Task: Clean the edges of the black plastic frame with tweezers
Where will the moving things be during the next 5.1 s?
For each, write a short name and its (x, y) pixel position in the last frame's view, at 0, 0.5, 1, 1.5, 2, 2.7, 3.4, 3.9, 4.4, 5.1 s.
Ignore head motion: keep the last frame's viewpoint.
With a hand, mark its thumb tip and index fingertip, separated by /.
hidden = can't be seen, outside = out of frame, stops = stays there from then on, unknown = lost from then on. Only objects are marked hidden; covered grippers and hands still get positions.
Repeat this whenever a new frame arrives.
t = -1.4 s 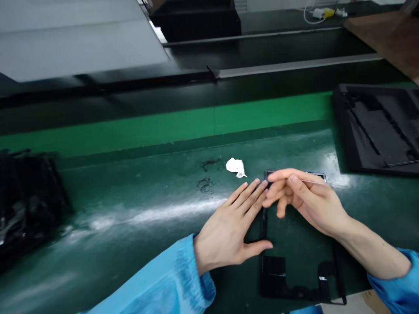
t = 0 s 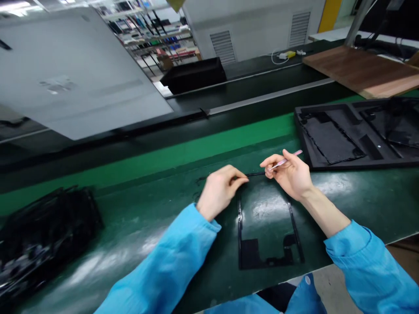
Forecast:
pink and grey tweezers: (285, 160) (282, 166) (286, 164) (289, 161) (274, 168) (253, 197) stops
left hand: (244, 179)/(244, 182) (268, 185)/(267, 188) (267, 186)/(265, 186) (276, 186)/(276, 180) (191, 175)/(188, 179) (245, 236)/(244, 194) (244, 235)/(243, 194) (245, 236)/(243, 197) stops
right hand: (282, 148)/(264, 165) (281, 151)/(267, 169) (280, 151)/(277, 169) (283, 149)/(284, 165) (261, 169)/(258, 181) (239, 207)/(242, 217) (243, 209)/(241, 219) stops

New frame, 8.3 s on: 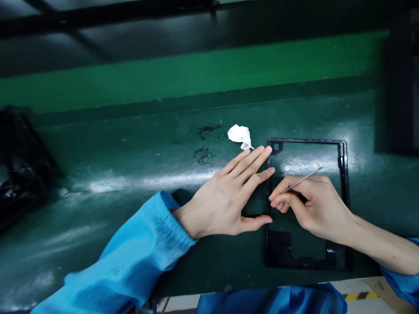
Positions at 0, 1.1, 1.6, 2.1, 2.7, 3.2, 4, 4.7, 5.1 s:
black plastic frame: (309, 204) (309, 204) (308, 205) (297, 236) (289, 239) (281, 238) (280, 236) (283, 240) (284, 244)
pink and grey tweezers: (297, 183) (298, 184) (323, 162) (281, 170) (293, 185) (299, 198) (311, 192) (296, 190) (296, 197)
left hand: (270, 218)/(272, 171) (271, 219)/(272, 171) (271, 219)/(276, 172) (260, 202)/(265, 188) (259, 189)/(265, 190) (258, 189)/(261, 195) (240, 183)/(246, 194) (254, 192)/(258, 190) (259, 195)/(260, 194)
right hand: (281, 192)/(276, 208) (281, 192)/(276, 208) (293, 173)/(287, 186) (286, 173)/(284, 170) (295, 187)/(291, 195) (294, 193)/(283, 196) (300, 190)/(289, 191) (292, 191)/(284, 194) (293, 194)/(287, 200)

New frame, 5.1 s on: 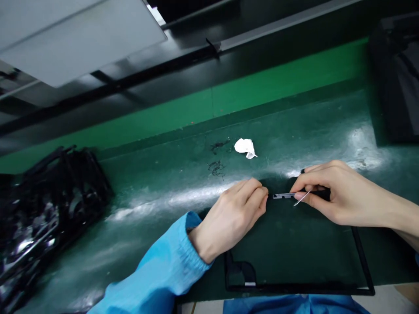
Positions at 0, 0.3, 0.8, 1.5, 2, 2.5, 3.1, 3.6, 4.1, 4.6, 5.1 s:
black plastic frame: (296, 244) (294, 242) (293, 243) (292, 241) (291, 243) (287, 242) (285, 243) (285, 244) (286, 244) (269, 238) (277, 227)
pink and grey tweezers: (303, 197) (304, 195) (303, 199) (305, 197) (302, 201) (304, 200) (302, 202) (302, 203) (309, 199) (338, 172) (295, 187)
left hand: (267, 198)/(268, 197) (262, 193)/(267, 197) (265, 195)/(266, 199) (259, 192)/(264, 197) (264, 196)/(264, 201) (262, 200)/(266, 196) (262, 199)/(265, 196) (259, 198)/(264, 197) (264, 196)/(268, 199) (242, 183)/(247, 177) (257, 201)/(255, 202)
right hand: (299, 194)/(295, 202) (298, 194)/(296, 201) (298, 195)/(295, 201) (297, 195)/(294, 201) (293, 200)/(291, 202) (298, 196)/(294, 200) (298, 196)/(299, 204) (299, 195)/(299, 205) (303, 196)/(299, 199) (307, 173)/(298, 203) (274, 191)/(270, 200)

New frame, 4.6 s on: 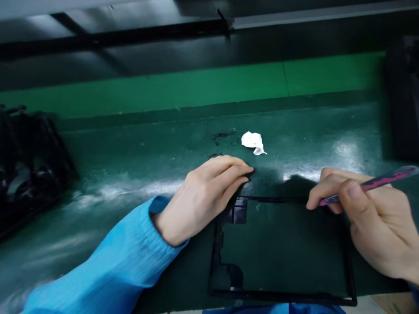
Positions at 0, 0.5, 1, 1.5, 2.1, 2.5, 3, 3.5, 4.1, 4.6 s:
black plastic frame: (282, 248) (290, 236) (291, 236) (288, 236) (289, 236) (297, 235) (310, 238) (305, 236) (309, 239) (309, 240)
pink and grey tweezers: (368, 185) (306, 192) (303, 193) (306, 192) (304, 191) (314, 188) (304, 182) stops
left hand: (246, 181)/(253, 176) (260, 203)/(257, 203) (260, 202)/(258, 204) (261, 203)/(258, 202) (262, 203)/(257, 202) (261, 202)/(263, 197) (265, 199)/(263, 204) (260, 193)/(263, 196) (271, 204)/(264, 208) (269, 198)/(267, 203)
right hand: (331, 182)/(313, 211) (283, 194)/(277, 203) (280, 194)/(271, 203) (281, 196)/(274, 203) (282, 194)/(275, 204) (289, 183)/(282, 189) stops

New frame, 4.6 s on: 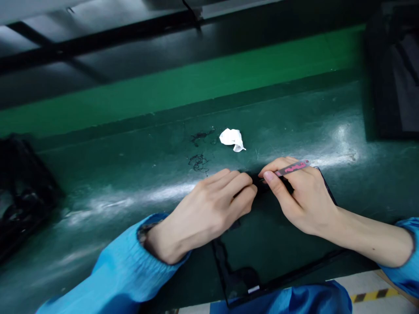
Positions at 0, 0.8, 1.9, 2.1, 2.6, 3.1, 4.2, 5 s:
pink and grey tweezers: (287, 170) (287, 171) (296, 190) (289, 195) (283, 197) (283, 192) (285, 195) (285, 196)
left hand: (253, 193)/(252, 198) (240, 184)/(240, 191) (251, 199)/(251, 196) (252, 198)/(251, 197) (253, 196)/(250, 197) (254, 196)/(250, 198) stops
right hand: (268, 174)/(263, 183) (268, 174)/(262, 183) (275, 195)/(265, 197) (265, 201)/(259, 200) (260, 199)/(252, 202) (260, 196)/(254, 203) (266, 198)/(256, 207) (268, 197)/(253, 205)

